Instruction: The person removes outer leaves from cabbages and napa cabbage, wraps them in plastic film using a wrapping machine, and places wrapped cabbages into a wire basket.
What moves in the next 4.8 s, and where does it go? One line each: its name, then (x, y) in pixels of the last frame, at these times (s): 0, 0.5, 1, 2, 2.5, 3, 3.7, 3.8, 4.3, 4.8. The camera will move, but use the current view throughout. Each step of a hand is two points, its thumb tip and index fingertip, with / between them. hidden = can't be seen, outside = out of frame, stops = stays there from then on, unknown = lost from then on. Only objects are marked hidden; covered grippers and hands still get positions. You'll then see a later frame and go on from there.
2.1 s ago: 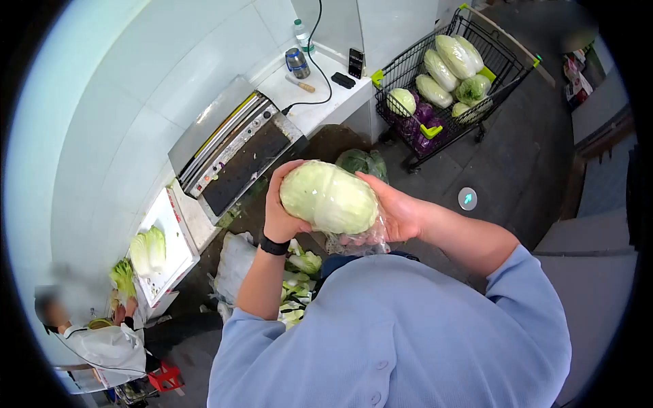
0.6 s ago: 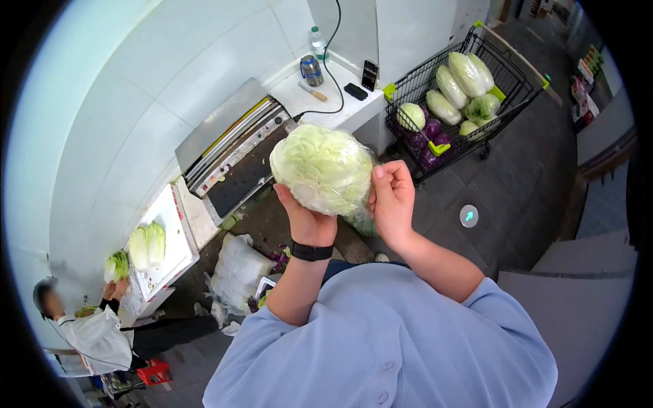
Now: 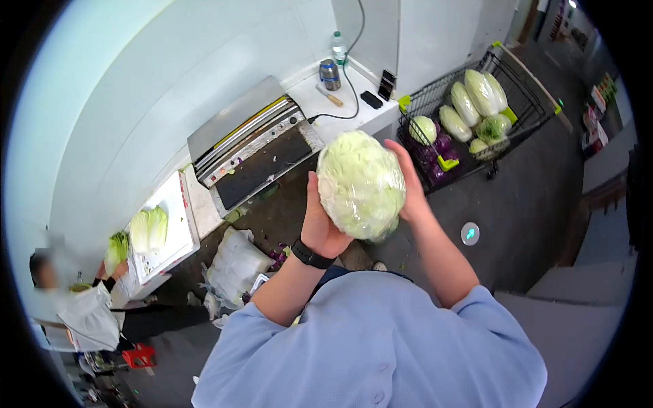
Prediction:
wrapped round green cabbage: (361, 185) (393, 220) (357, 186) (362, 162) (419, 138) (457, 136) (481, 167) (481, 151) (457, 145) (436, 166)
left hand: (309, 171)/(353, 159) (348, 205)/(356, 203) (326, 182)/(325, 160) (334, 128)/(340, 117) (407, 111)/(407, 106) (448, 120)/(440, 112) (488, 176)/(466, 185) (491, 161)/(469, 165) (483, 155)/(474, 155) (483, 160)/(475, 165)
right hand: (389, 162)/(384, 141) (412, 213)/(374, 188) (371, 184)/(379, 177) (371, 162)/(386, 148) (432, 129)/(431, 122) (470, 122)/(453, 116) (495, 159)/(480, 146) (494, 144)/(479, 132) (461, 137)/(454, 132) (442, 155)/(435, 152)

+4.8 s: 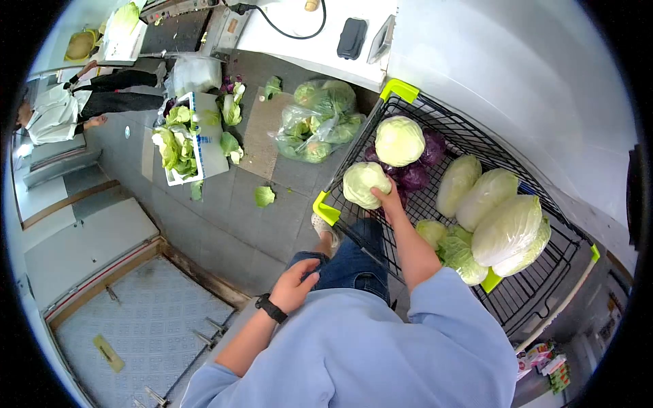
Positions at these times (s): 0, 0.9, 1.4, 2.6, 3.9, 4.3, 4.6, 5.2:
left hand: (317, 276)/(316, 261) (234, 249)/(239, 237) (194, 229)/(199, 223) (267, 221)/(272, 212) (122, 33)/(124, 33) (118, 33)/(118, 37) (128, 27)/(123, 31) (122, 34)/(124, 28)
right hand: (370, 189)/(384, 176) (372, 190)/(401, 186) (376, 187)/(394, 187) (381, 187)/(396, 179) (226, 142)/(233, 145) (211, 114)/(216, 117) (215, 129)/(222, 133) (179, 105)/(186, 108)

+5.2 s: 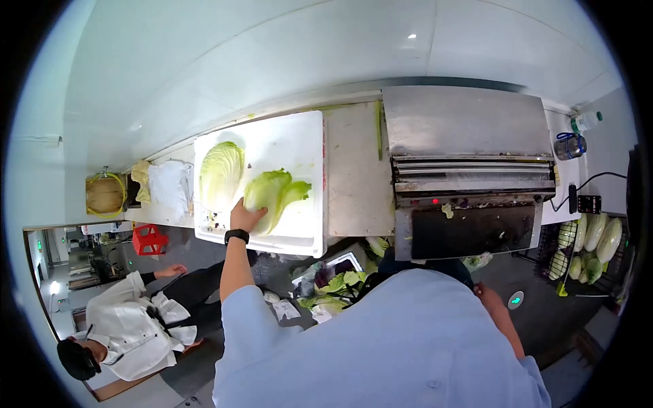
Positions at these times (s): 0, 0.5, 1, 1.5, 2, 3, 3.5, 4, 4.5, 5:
large leafy napa cabbage: (271, 199) (369, 184) (493, 166) (578, 154) (540, 156) (525, 190) (511, 194) (501, 116) (503, 126) (503, 127)
left hand: (265, 210)/(250, 196) (343, 205)/(354, 185) (475, 183)/(464, 165) (558, 178)/(540, 133) (538, 175)/(518, 148) (508, 208)/(504, 162) (485, 162)/(474, 139) (484, 116)/(467, 97) (484, 124)/(466, 107) (485, 126)/(469, 113)
right hand: (477, 291)/(476, 290) (407, 233)/(426, 179) (499, 244)/(538, 203) (595, 211)/(568, 172) (551, 216)/(560, 171) (556, 209)/(512, 221) (551, 221)/(531, 201) (534, 122)/(526, 107) (532, 127)/(529, 111) (531, 130)/(530, 110)

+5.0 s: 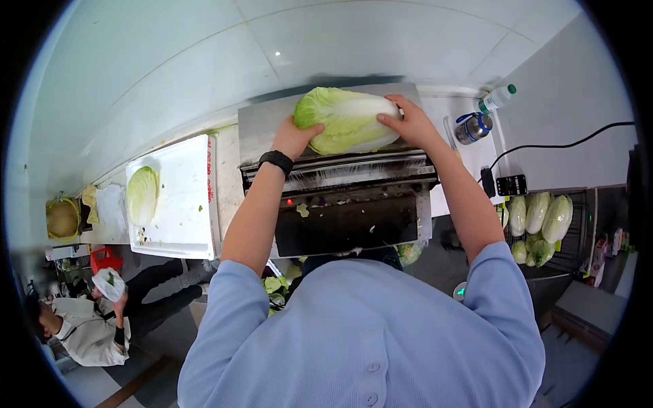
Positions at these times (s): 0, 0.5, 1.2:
left hand: (321, 125)/(312, 116) (290, 146)/(283, 132) (295, 189)/(295, 186)
right hand: (379, 116)/(387, 97) (407, 122)/(413, 103) (433, 176)/(432, 170)

